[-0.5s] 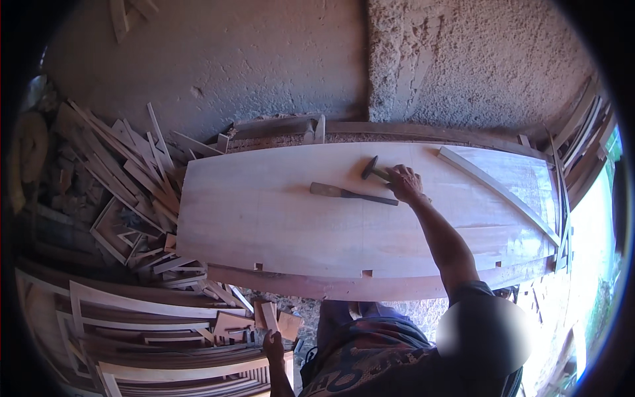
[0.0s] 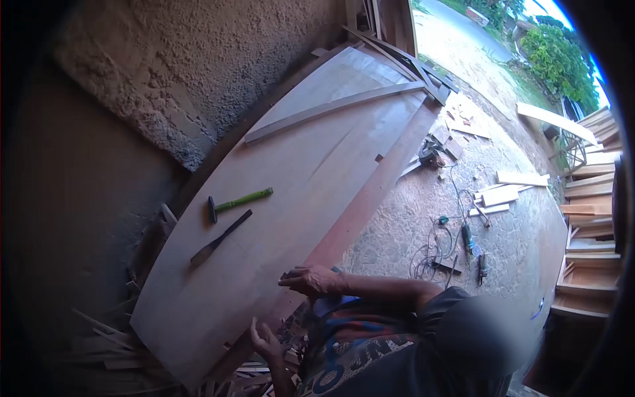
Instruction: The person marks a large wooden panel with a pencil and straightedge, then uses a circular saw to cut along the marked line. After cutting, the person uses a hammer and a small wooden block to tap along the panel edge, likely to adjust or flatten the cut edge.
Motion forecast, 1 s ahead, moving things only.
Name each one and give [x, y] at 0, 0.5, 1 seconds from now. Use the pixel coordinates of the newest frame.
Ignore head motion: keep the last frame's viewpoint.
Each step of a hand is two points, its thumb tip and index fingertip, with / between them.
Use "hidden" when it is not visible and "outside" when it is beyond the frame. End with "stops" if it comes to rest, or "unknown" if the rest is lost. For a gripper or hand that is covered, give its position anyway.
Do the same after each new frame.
small wooden block: [293, 277] [313, 242] [351, 175]
left hand: [263, 325]/[254, 319] [323, 243]/[319, 234] [358, 185]/[350, 166]
right hand: [294, 288]/[281, 281] [418, 288]/[415, 286] [455, 251]/[453, 250]

